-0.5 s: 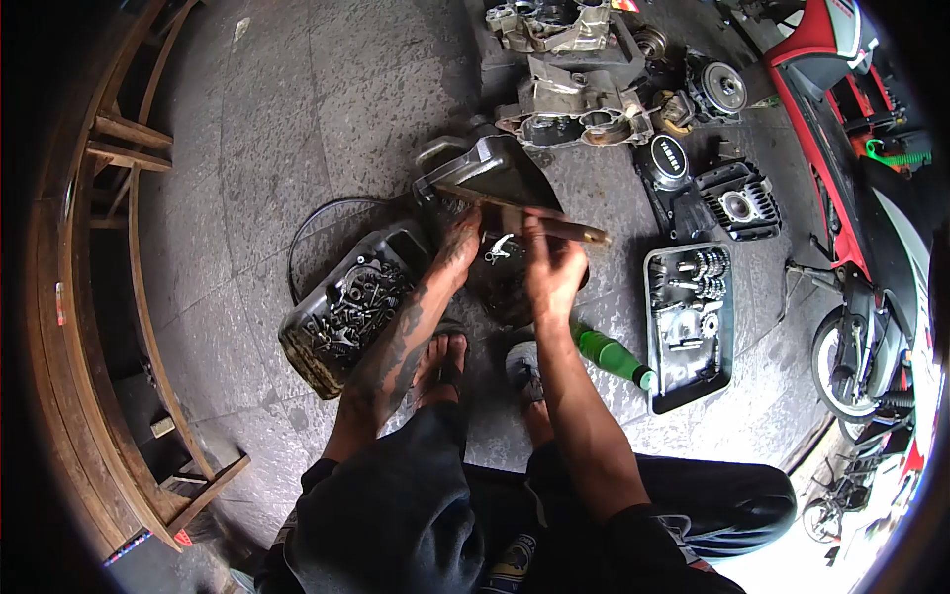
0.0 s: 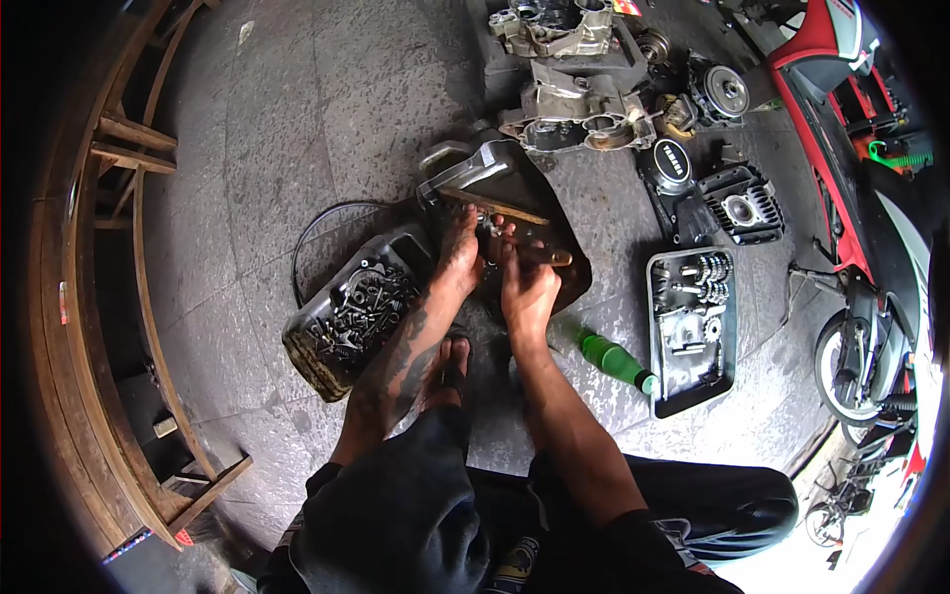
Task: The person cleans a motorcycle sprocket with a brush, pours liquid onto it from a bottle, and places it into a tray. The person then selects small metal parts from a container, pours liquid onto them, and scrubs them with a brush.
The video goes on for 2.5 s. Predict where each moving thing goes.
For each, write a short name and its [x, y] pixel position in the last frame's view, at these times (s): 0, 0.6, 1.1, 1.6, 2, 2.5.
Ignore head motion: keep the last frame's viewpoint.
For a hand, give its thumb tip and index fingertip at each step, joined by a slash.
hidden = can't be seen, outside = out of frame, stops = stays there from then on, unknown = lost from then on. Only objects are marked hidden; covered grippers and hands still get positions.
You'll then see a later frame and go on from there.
wooden-handled brush: [533, 254] [553, 230] [536, 234] [560, 235] [541, 256] [540, 240]
left hand: [473, 205]/[490, 204] [476, 207]/[491, 201] [465, 208]/[484, 198] [459, 203]/[475, 192] [455, 203]/[473, 191] [462, 214]/[473, 207]
right hand: [516, 239]/[520, 238] [529, 225]/[531, 221] [517, 234]/[524, 233] [529, 225]/[535, 225] [528, 256]/[536, 257] [515, 236]/[520, 238]

